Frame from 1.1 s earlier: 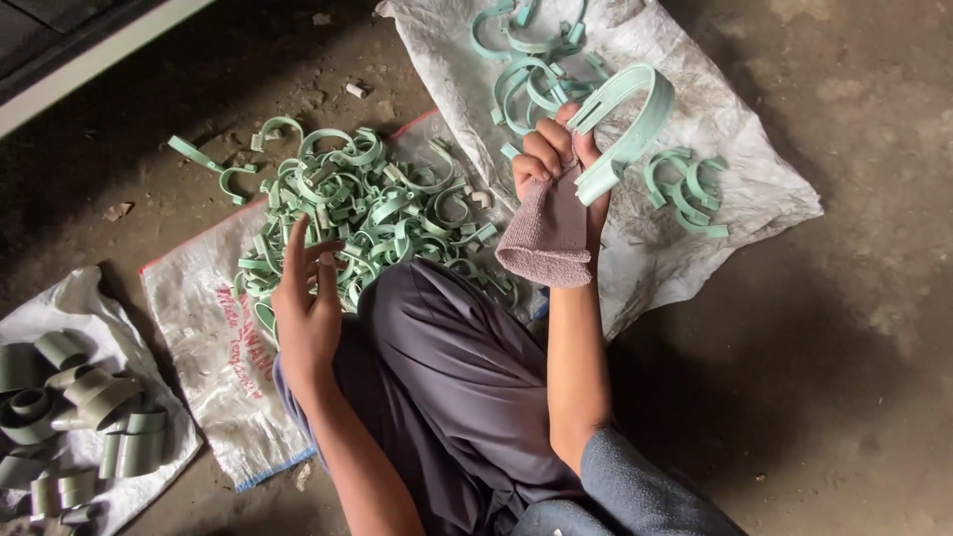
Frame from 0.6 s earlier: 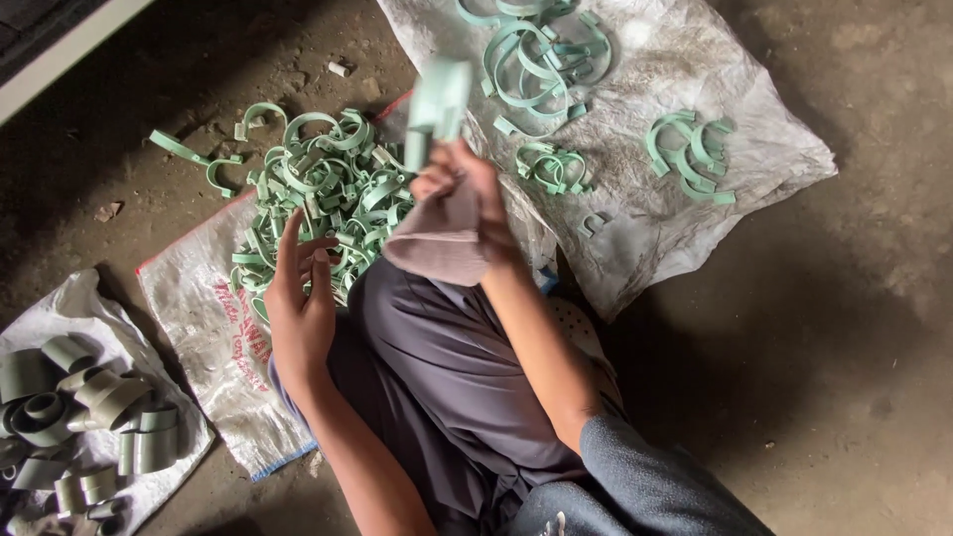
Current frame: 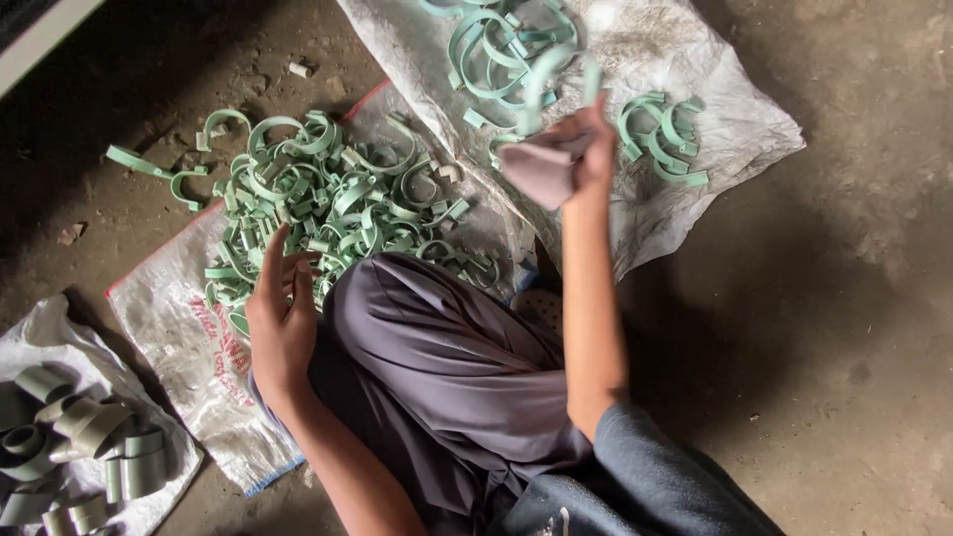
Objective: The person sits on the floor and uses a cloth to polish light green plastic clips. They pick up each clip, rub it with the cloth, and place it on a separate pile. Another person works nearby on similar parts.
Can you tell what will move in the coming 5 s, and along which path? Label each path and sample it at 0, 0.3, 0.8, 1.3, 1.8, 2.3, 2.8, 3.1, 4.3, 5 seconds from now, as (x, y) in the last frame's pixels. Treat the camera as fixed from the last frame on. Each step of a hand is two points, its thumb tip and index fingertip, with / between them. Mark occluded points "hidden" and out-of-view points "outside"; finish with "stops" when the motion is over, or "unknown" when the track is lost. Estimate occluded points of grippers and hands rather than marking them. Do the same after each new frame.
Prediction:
pinkish-mauve cloth: (542, 167) (634, 136) (553, 257) (460, 278) (199, 336) (353, 326) (291, 372) (273, 390) (286, 340) (288, 340)
light green plastic clip: (554, 82) (666, 77) (633, 125) stops
left hand: (303, 268)/(285, 224) (313, 271)/(292, 224) (298, 292)/(269, 255) outside/(220, 529) outside (249, 326)/(252, 320) (297, 423)/(282, 419) (284, 414)/(275, 415) (259, 393)/(267, 393) (334, 352)/(320, 334)
right hand: (609, 94)/(579, 122) (709, 87)/(679, 98) (570, 218)/(560, 221) (489, 291)/(475, 277) (33, 369)/(83, 328) (267, 301)/(271, 306) (226, 357)/(225, 360) (208, 367)/(205, 371) (217, 284)/(235, 286) (223, 286)/(226, 283)

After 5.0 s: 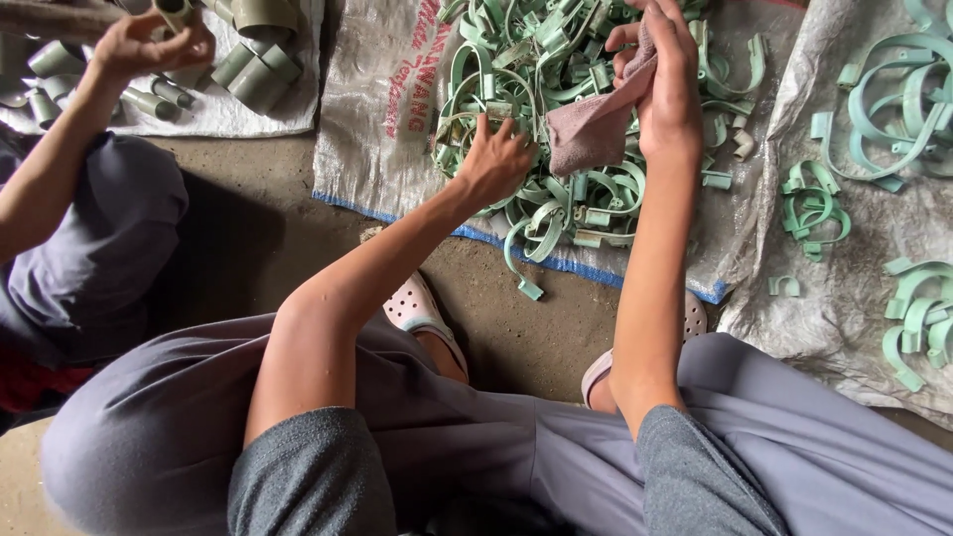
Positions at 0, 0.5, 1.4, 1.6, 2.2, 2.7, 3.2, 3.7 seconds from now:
pinkish-mauve cloth: (599, 125) (674, 89) (589, 102) (619, 124) (663, 19) (600, 112) (600, 54) (645, 94)
light green plastic clip: hidden (534, 95) (601, 12) outside outside outside stops
left hand: (525, 172)/(533, 144) (522, 111)/(521, 116) (563, 24)/(557, 33) (562, 3)/(556, 16) outside/(548, 5) outside outside (561, 2)/outside
right hand: (649, 7)/(632, 8) (680, 48)/(685, 4) (633, 76)/(633, 67) (616, 84)/(618, 76) (723, 14)/(732, 21) (629, 37)/(620, 32) (601, 18)/(626, 20) (669, 25)/(681, 35)

